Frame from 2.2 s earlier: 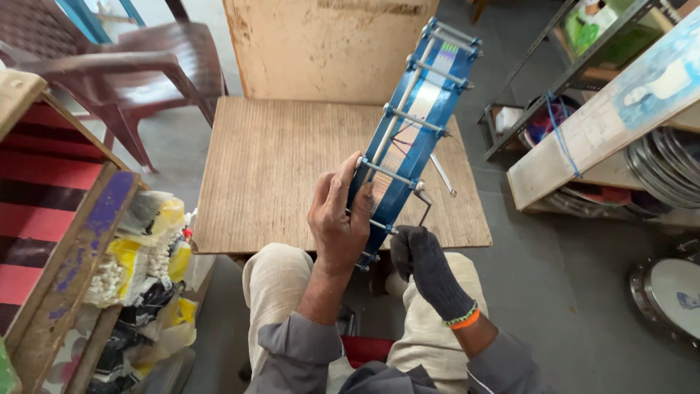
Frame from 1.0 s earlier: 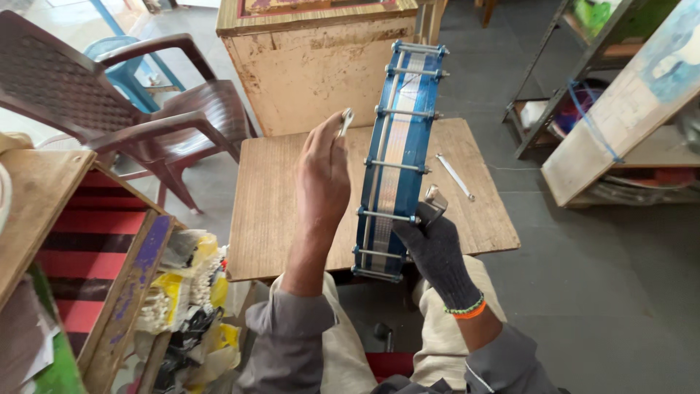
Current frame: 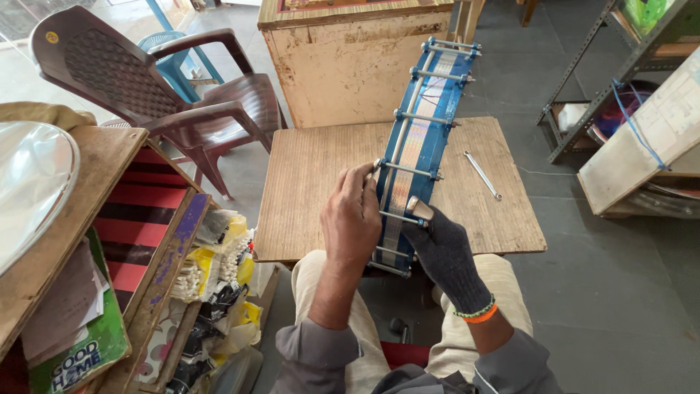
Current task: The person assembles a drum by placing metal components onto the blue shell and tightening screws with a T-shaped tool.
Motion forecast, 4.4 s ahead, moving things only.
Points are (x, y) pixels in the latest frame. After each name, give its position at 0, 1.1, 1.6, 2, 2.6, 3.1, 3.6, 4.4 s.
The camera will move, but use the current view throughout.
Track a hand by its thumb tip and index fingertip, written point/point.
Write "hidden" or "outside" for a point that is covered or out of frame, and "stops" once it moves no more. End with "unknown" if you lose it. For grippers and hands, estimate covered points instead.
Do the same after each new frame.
long offset ring wrench: (420, 212) (490, 218) (482, 177) (474, 174) (450, 219) (495, 223) (492, 193) (487, 166)
left hand: (369, 180)/(370, 167) (381, 190)/(368, 169) stops
right hand: (408, 225)/(410, 209) (533, 211)/(509, 192) (512, 149)/(519, 141) (482, 138)/(496, 123) (444, 217)/(441, 233) (482, 226)/(468, 251) (498, 184)/(533, 169) (472, 151)/(489, 123)

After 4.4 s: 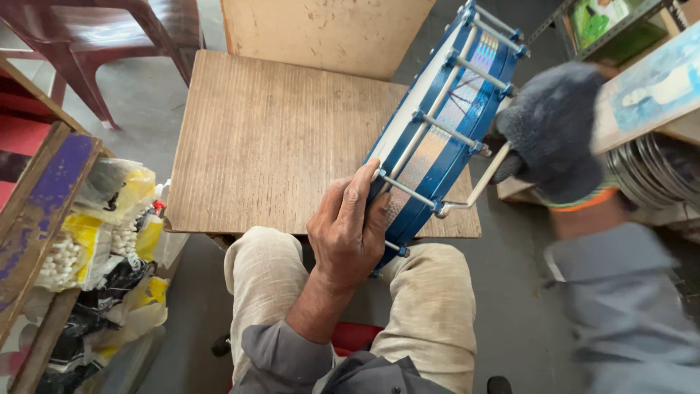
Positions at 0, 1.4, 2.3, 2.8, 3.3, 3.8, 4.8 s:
blue drum with metal tension rods: (441, 137) (441, 144) (444, 136) (436, 143) (444, 150) (440, 144) (417, 148)
long offset ring wrench: (491, 171) (523, 191) (493, 172) (430, 232) (473, 251) (371, 263) (408, 259)
left hand: (385, 191)/(371, 160) (386, 191)/(371, 160) (385, 188)/(368, 158) (377, 193)/(363, 164) (389, 191)/(376, 160) (395, 185)/(380, 148) (352, 202)/(357, 185)
right hand: (479, 150)/(504, 121) (526, 181)/(572, 147) (490, 169)/(508, 126) (435, 238)/(399, 252) (467, 260)/(427, 281) (360, 276)/(361, 254) (376, 265)/(375, 254)

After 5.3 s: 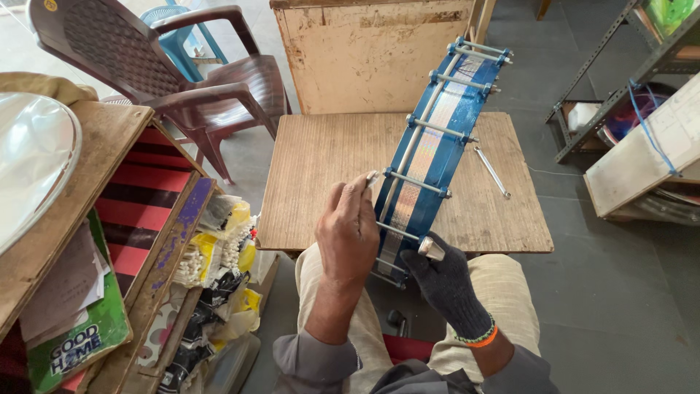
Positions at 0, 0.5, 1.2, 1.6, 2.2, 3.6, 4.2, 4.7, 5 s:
blue drum with metal tension rods: (435, 155) (435, 156) (428, 159) (432, 151) (430, 151) (410, 166) (431, 155) (428, 145) (427, 142)
long offset ring wrench: (433, 251) (409, 267) (414, 263) (504, 232) (494, 194) (484, 231) (502, 206) (502, 183) (508, 171)
left hand: (365, 189)/(365, 174) (377, 193)/(375, 175) (376, 190)/(363, 174) (385, 189)/(374, 166) (388, 189)/(376, 168) (374, 205)/(359, 184) (389, 197)/(375, 175) stops
right hand: (404, 253)/(410, 246) (400, 263)/(405, 240) (427, 280)/(418, 263) (539, 228)/(540, 213) (522, 173)/(532, 154) (479, 246)/(472, 263) (523, 194)/(547, 176) (514, 148)/(529, 129) (504, 140)/(514, 126)

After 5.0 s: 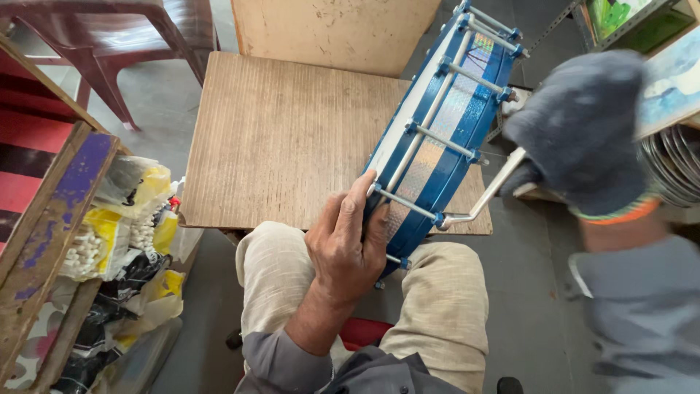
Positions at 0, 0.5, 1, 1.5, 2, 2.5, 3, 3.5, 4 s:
blue drum with metal tension rods: (440, 142) (441, 135) (443, 152) (439, 149) (444, 137) (441, 141) (446, 161) (440, 157) (441, 152)
long offset ring wrench: (503, 175) (430, 248) (493, 252) (522, 192) (528, 182) (451, 210) (452, 231) (524, 218) (527, 189)
right hand: (504, 140)/(517, 125) (439, 257)/(413, 295) (492, 255)/(511, 245) (517, 198)/(569, 150) (540, 142)/(585, 86) (443, 190)/(432, 183) (448, 254)/(429, 286) (514, 217)/(562, 202) (528, 193)/(579, 123)

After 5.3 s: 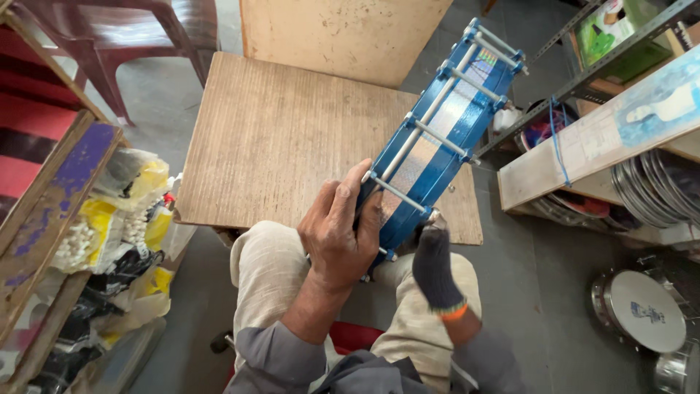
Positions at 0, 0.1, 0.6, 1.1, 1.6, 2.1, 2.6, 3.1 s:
blue drum with metal tension rods: (437, 144) (443, 143) (451, 161) (401, 156) (416, 184) (440, 146) (435, 142) (418, 156)
long offset ring wrench: (439, 222) (426, 235) (496, 233) (393, 250) (441, 205) (363, 275) (381, 250) (375, 288)
small silver spanner: hidden hidden hidden hidden hidden (399, 131) (409, 108) (357, 179)
left hand: (376, 190)/(364, 159) (376, 191)/(364, 160) (381, 201)/(372, 172) (374, 183)/(359, 152) (446, 99)/(418, 62) (418, 157)/(396, 115) (419, 132)/(403, 94) (353, 185)/(357, 163)
right hand: (434, 218)/(410, 219) (429, 239)/(397, 245) (490, 242)/(444, 257) (365, 260)/(368, 243) (392, 226)/(401, 216) (363, 272)/(363, 246) (370, 258)/(369, 241) (369, 275)/(370, 256)

